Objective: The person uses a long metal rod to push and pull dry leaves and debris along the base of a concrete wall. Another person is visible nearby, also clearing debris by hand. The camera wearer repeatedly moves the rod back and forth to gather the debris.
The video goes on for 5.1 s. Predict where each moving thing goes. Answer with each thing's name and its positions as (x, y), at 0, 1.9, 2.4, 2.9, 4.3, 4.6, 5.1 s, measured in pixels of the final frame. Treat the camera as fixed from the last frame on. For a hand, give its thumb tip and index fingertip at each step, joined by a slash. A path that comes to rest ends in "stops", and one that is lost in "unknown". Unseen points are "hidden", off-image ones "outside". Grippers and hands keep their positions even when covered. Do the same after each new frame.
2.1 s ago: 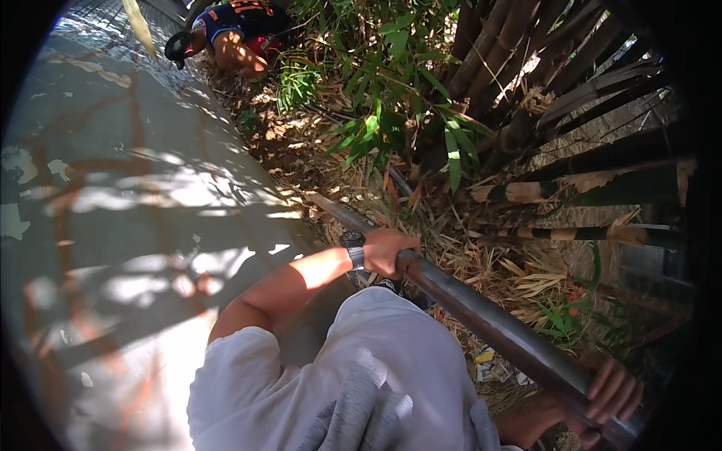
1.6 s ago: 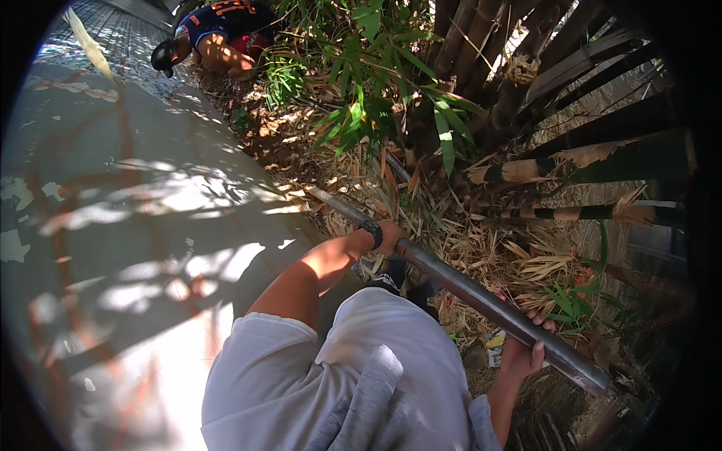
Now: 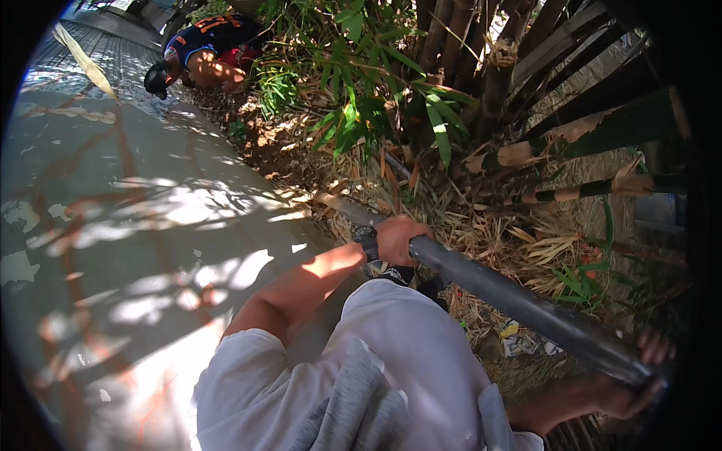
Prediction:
long metal rod: (479, 280) (488, 277) (489, 302) (483, 294) (495, 247) (443, 244) (463, 261)
left hand: (417, 263)/(432, 240) (426, 256)/(441, 237) (396, 245)/(404, 232) (433, 266)/(443, 252) (421, 230)/(418, 213) (376, 208)/(367, 194) (396, 237)/(389, 224)
right hand: (613, 364)/(633, 342) (649, 383)/(664, 353) (570, 363)/(581, 342) unknown

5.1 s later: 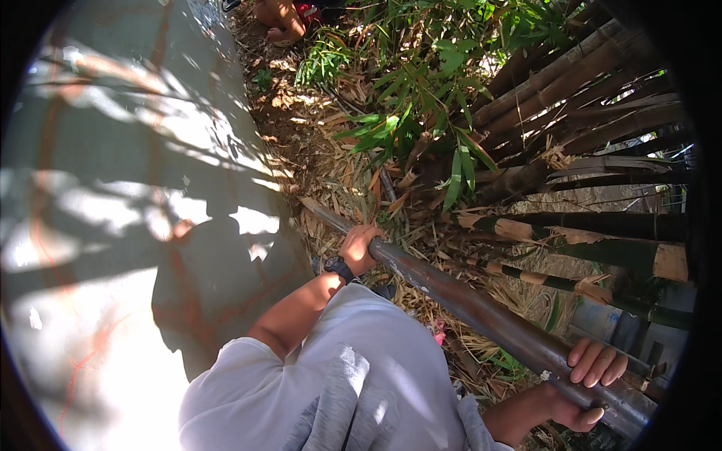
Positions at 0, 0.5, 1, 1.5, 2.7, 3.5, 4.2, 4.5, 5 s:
long metal rod: (457, 297) (458, 274) (464, 293) (462, 272) (443, 267) (451, 272) (440, 268) (430, 278) (427, 242)
left hand: (380, 251)/(381, 237) (388, 228)/(390, 212) (388, 248)/(389, 234) (392, 229)/(393, 210) (387, 226)/(386, 207) (378, 226)/(389, 212) (364, 220)/(371, 206) (363, 225)/(370, 212) (377, 200)/(377, 184)
right hand: (592, 417)/(605, 378) (597, 446)/(625, 386) (600, 417)/(615, 376) unknown

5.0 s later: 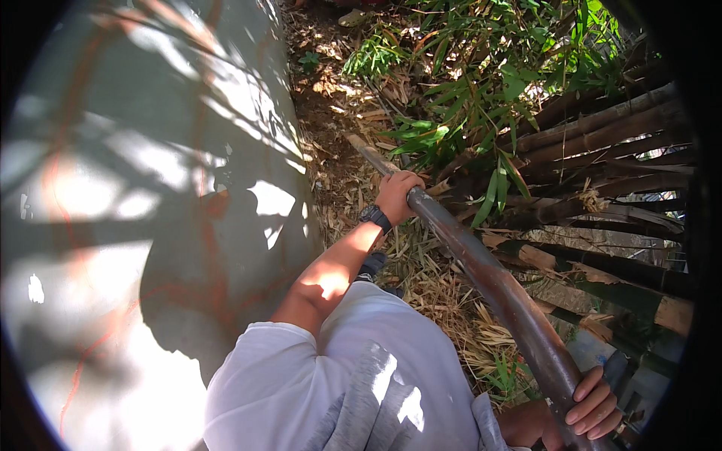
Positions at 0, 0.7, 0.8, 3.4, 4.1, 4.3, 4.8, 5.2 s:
long metal rod: (474, 257) (461, 277) (460, 275) (491, 290) (461, 293) (464, 302) (468, 328) (501, 314)
left hand: (417, 205)/(421, 190) (394, 221)/(397, 206) (393, 220)/(396, 205) (421, 242)/(432, 221) (402, 275)/(405, 255) (397, 268)/(400, 240) (405, 258)/(415, 242) (476, 306)/(492, 291)
right hand: outside/(590, 435) (542, 435)/(577, 399) (544, 439)/(579, 402) unknown

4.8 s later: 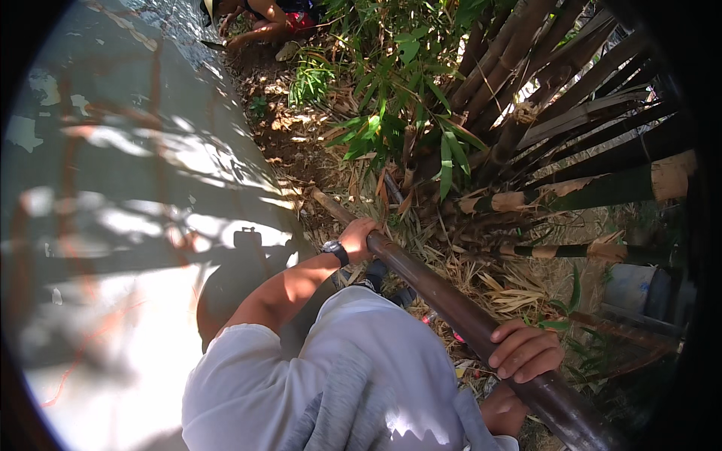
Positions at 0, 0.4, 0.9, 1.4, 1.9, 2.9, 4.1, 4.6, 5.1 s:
long metal rod: (442, 295) (472, 270) (469, 269) (470, 239) (446, 213) (234, 329) (307, 263) (290, 229) (287, 246)
left hand: (378, 250)/(382, 231) (443, 270)/(451, 249) (394, 242)/(402, 221) (377, 251)/(372, 232) (343, 243)/(339, 239) outside/(179, 448) outside outside unknown

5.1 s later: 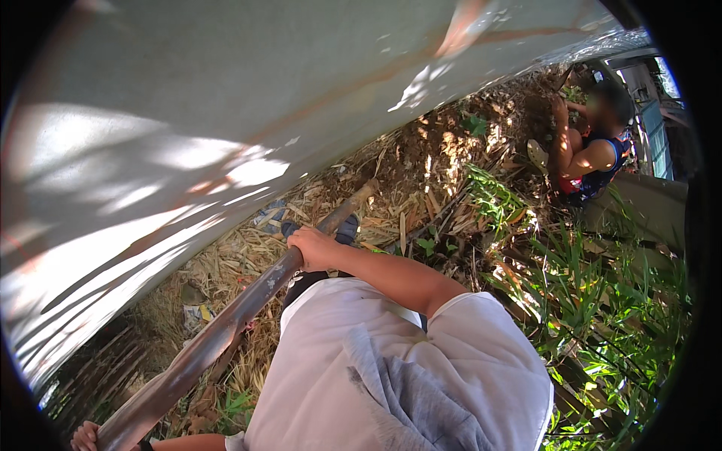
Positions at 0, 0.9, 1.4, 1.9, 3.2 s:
long metal rod: (248, 304) (255, 307) (268, 324) (247, 306) (246, 302)
right hand: (300, 264)/(295, 250) (317, 255)/(311, 240) (343, 268)/(338, 249) (314, 248)/(309, 234) (317, 241)/(313, 224)

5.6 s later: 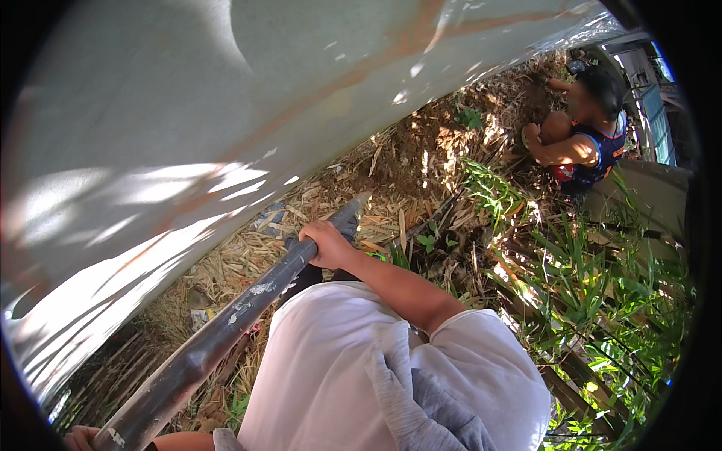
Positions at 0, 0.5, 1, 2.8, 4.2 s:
long metal rod: (246, 309) (226, 337) (226, 306) (188, 341) (175, 334)
right hand: (307, 258)/(305, 242) (287, 285)/(277, 268) (272, 262)/(263, 248) (256, 278)/(243, 268) (246, 276)/(236, 265)

